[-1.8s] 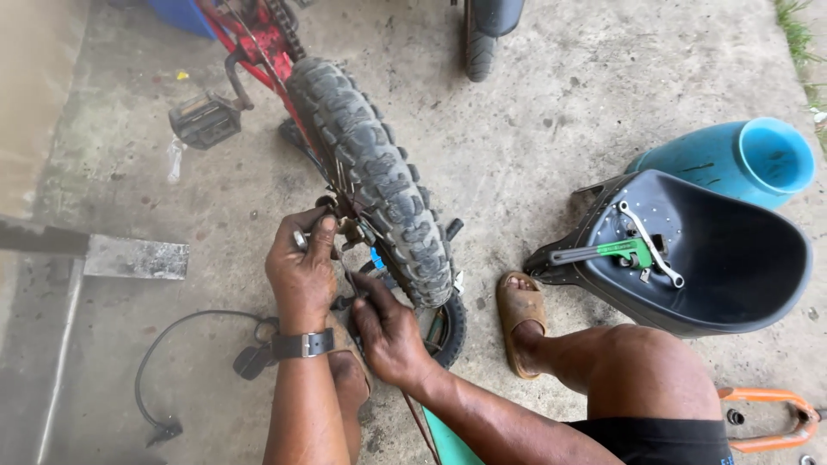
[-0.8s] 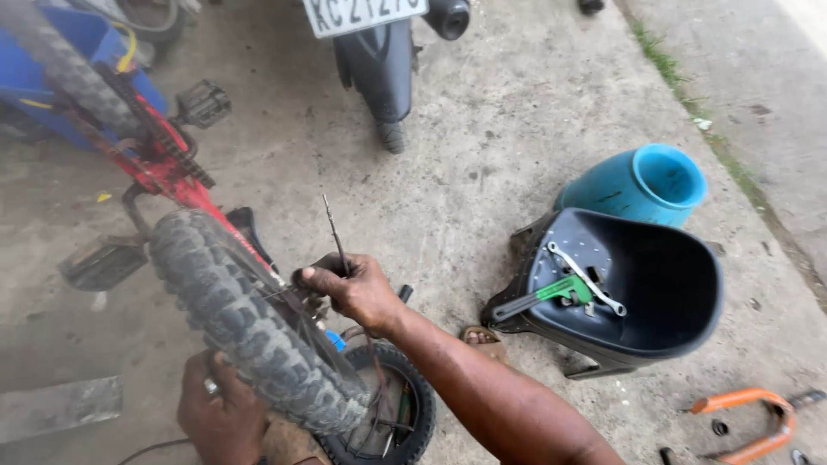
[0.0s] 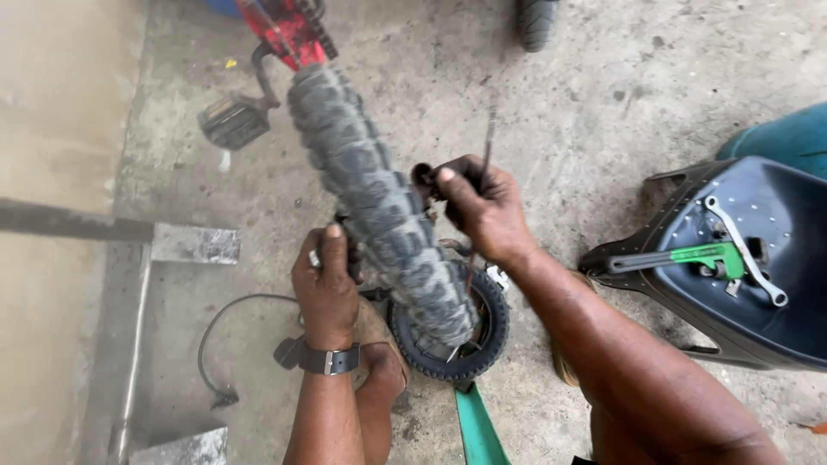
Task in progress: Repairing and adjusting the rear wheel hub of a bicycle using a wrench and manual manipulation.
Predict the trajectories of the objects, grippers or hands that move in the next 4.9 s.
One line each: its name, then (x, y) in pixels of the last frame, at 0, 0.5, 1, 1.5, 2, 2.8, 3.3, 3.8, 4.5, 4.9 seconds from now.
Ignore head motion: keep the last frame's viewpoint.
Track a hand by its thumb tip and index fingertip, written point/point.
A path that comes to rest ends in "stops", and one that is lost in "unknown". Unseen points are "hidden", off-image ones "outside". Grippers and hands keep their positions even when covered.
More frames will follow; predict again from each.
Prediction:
knobby-tyred bicycle wheel: (384, 209) (375, 218) (368, 220) (368, 215) (396, 216) (403, 210) (405, 215) (416, 209) (422, 198) (419, 196)
long thin rusty metal rod: (481, 194) (474, 201) (485, 216) (480, 224) (477, 250) (485, 236) (486, 255) (486, 243) (487, 240) (490, 236)
left hand: (328, 226)/(350, 246) (317, 235)/(342, 253) (352, 248)/(352, 233) (335, 246)/(339, 226) (327, 229)/(348, 240) (327, 232)/(346, 241) (334, 235)/(349, 240) (332, 228)/(357, 240) (336, 226)/(361, 238) (300, 243)/(316, 236)
right hand: (443, 173)/(441, 181) (438, 180)/(439, 192) (446, 182)/(448, 196) (440, 196)/(442, 196) (439, 203)/(443, 206) (450, 195)/(451, 203) (455, 186)/(461, 213) (457, 186)/(456, 208) (441, 195)/(450, 203) (456, 183)/(455, 197)

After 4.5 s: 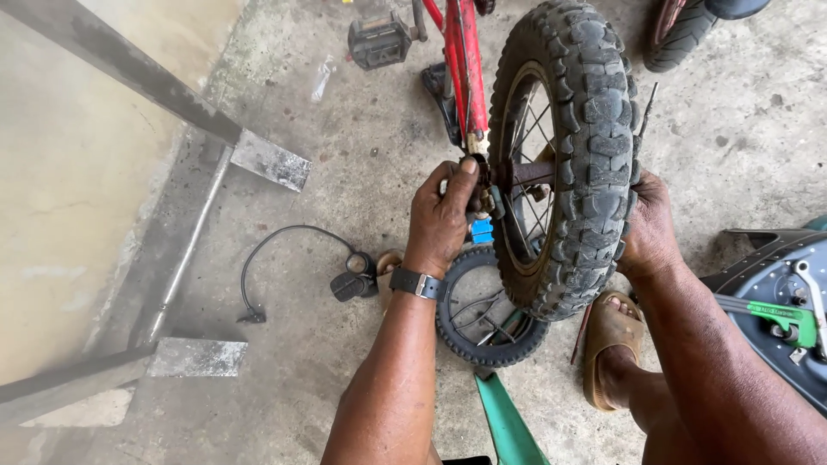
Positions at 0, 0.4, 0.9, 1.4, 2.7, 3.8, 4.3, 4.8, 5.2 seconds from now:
knobby-tyred bicycle wheel: (565, 163) (552, 163) (548, 166) (539, 170) (523, 176) (514, 172) (553, 166) (545, 168) (543, 169)
silver combination wrench: (443, 187) hidden hidden hidden (457, 235) (398, 183) (399, 202) (449, 215) (455, 209)
long thin rusty metal rod: (620, 222) (616, 221) (615, 218) (614, 219) (595, 224) (577, 218) (623, 147) (610, 153) (609, 159)
left hand: (467, 166)/(477, 188) (422, 174)/(428, 174) (467, 173)/(465, 156) (462, 186)/(457, 156) (461, 283)/(459, 246) (387, 231)/(387, 214) (417, 226)/(400, 180) (446, 239)/(440, 223) (456, 228)/(448, 209)
right hand: (587, 165)/(590, 176) (600, 159)/(590, 173) (590, 161)/(589, 187) (579, 163)/(582, 191) (571, 165)/(572, 197) (567, 164)/(554, 197) (570, 178)/(562, 189) (560, 181)/(564, 182) (557, 180)/(563, 186)

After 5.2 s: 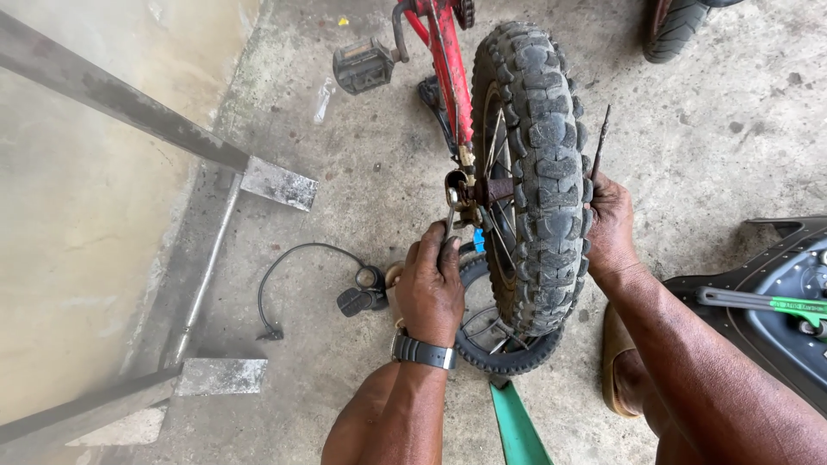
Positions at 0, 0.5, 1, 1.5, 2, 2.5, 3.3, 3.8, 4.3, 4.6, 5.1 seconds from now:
knobby-tyred bicycle wheel: (532, 178) (527, 181) (515, 184) (507, 187) (508, 187) (496, 184) (497, 187) (521, 193) (518, 173) (527, 179) (562, 175)
silver combination wrench: (450, 222) (454, 212) (453, 227) (427, 127) (430, 208) (448, 246) (402, 111) (440, 210) (426, 195) (433, 204) (442, 200)
long thin rusty metal rod: (596, 165) (595, 171) (576, 180) (567, 210) (568, 213) (560, 213) (572, 224) (571, 238) (575, 221) (587, 231) (630, 198)
left hand: (452, 240)/(443, 222) (457, 243)/(446, 214) (466, 283)/(471, 278) (425, 63)/(420, 106) (415, 208)/(425, 221) (455, 283)/(436, 254) (382, 38)/(399, 50) (454, 195)/(449, 191) (445, 193)/(454, 195) (455, 192)/(463, 204) (460, 196)/(467, 201)
right hand: (546, 188)/(554, 193) (554, 180)/(554, 195) (544, 193)/(539, 186) (555, 174)/(543, 197) (557, 169)/(543, 198) (552, 170)/(544, 202) (564, 164)/(545, 197) (571, 158)/(551, 192) (564, 163)/(550, 200) (577, 166)/(563, 201) (640, 199)/(639, 218)

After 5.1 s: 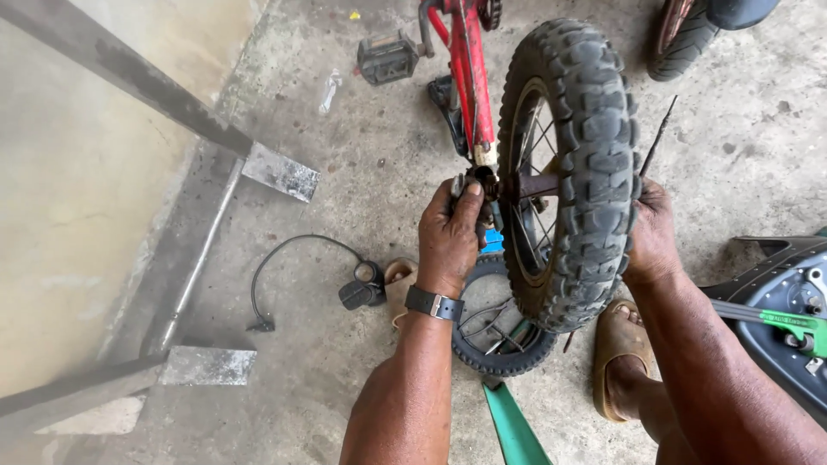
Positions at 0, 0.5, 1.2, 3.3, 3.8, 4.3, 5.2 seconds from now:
knobby-tyred bicycle wheel: (570, 177) (592, 165) (597, 171) (601, 173) (607, 185) (602, 185) (596, 196)
silver combination wrench: (456, 191) (465, 200) (464, 190) (471, 181) (459, 181) (487, 180) (485, 177)
long thin rusty metal rod: (629, 207) (569, 346) hidden hidden (542, 347) (568, 335) (633, 304)
left hand: (476, 188)/(481, 194) (496, 203)/(489, 195) (497, 199)/(488, 187) (505, 196)/(503, 178) (481, 192)/(484, 177) (499, 188)/(504, 191) (505, 183)/(508, 190)
right hand: (640, 208)/(637, 226) (678, 256)/(679, 271) (742, 301)/(745, 312) unknown

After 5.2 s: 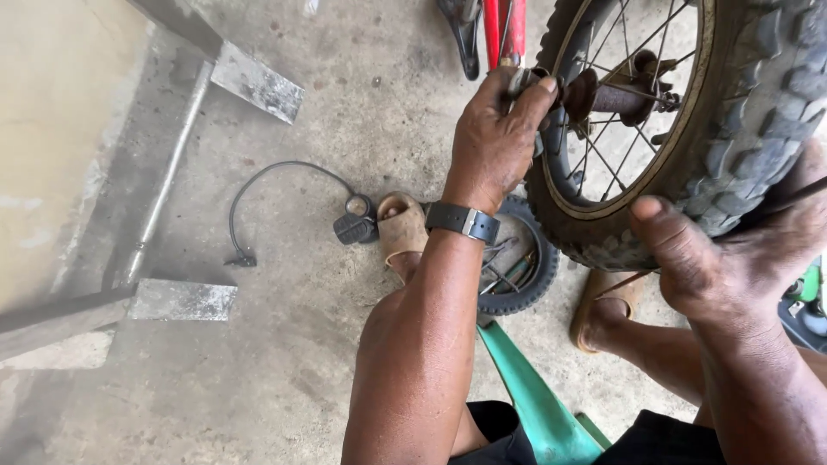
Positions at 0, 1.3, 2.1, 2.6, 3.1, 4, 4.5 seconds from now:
knobby-tyred bicycle wheel: (675, 103) (671, 119) (653, 107) (645, 93) (669, 87) (564, 96) (585, 91)
silver combination wrench: (517, 85) (517, 132) (513, 106) (488, 94) (519, 89) hidden hidden
long thin rusty metal rod: (717, 239) (762, 217) (682, 254) (723, 225) (735, 210) (709, 172) (696, 154)
left hand: (546, 91)/(541, 106) (534, 130)/(530, 92) (541, 102)/(529, 106) (524, 80)/(515, 115) (548, 87)/(537, 97) (511, 87)/(507, 111) (565, 127)/(552, 110)
right hand: (654, 206)/(729, 136) (676, 271)/(699, 178) (585, 285)/(612, 227) (613, 269)/(658, 167) (628, 278)/(645, 191) (712, 91)/(686, 81) (673, 104)/(665, 93)

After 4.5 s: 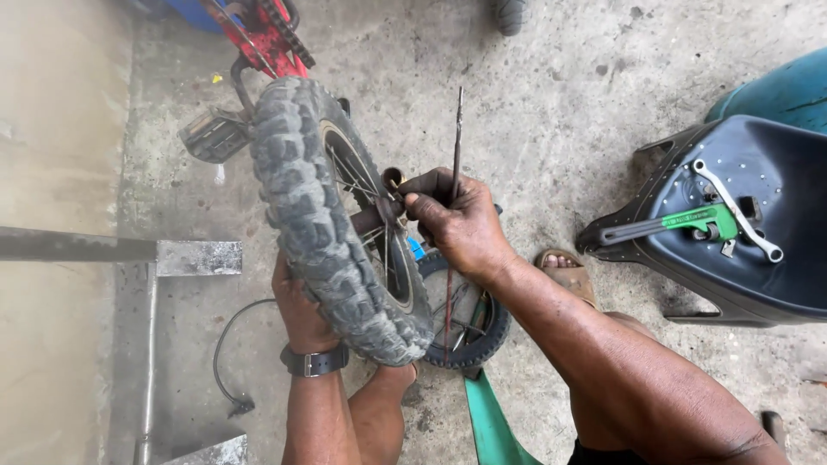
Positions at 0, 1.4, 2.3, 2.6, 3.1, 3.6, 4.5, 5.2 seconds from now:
knobby-tyred bicycle wheel: (341, 222) (352, 192) (349, 208) (350, 201) (345, 203) (354, 214) (350, 209) (372, 213)
long thin rusty metal rod: (454, 222) (444, 146) (441, 164) (450, 204) (464, 268) (454, 216) (454, 242) (458, 252)
left hand: (335, 255)/(333, 240) (386, 354)/(367, 260) (382, 350)/(358, 274) (379, 359)/(350, 288) (371, 358)/(345, 268) (325, 336)/(355, 240) (354, 333)/(366, 263) (317, 242)/(318, 233)
right hand: (413, 199)/(407, 192) (405, 183)/(420, 181) (403, 193)/(417, 189) (412, 180)/(426, 175) (393, 208)/(406, 202) (398, 212)/(411, 205) (397, 215)/(409, 206) (425, 191)/(419, 194)

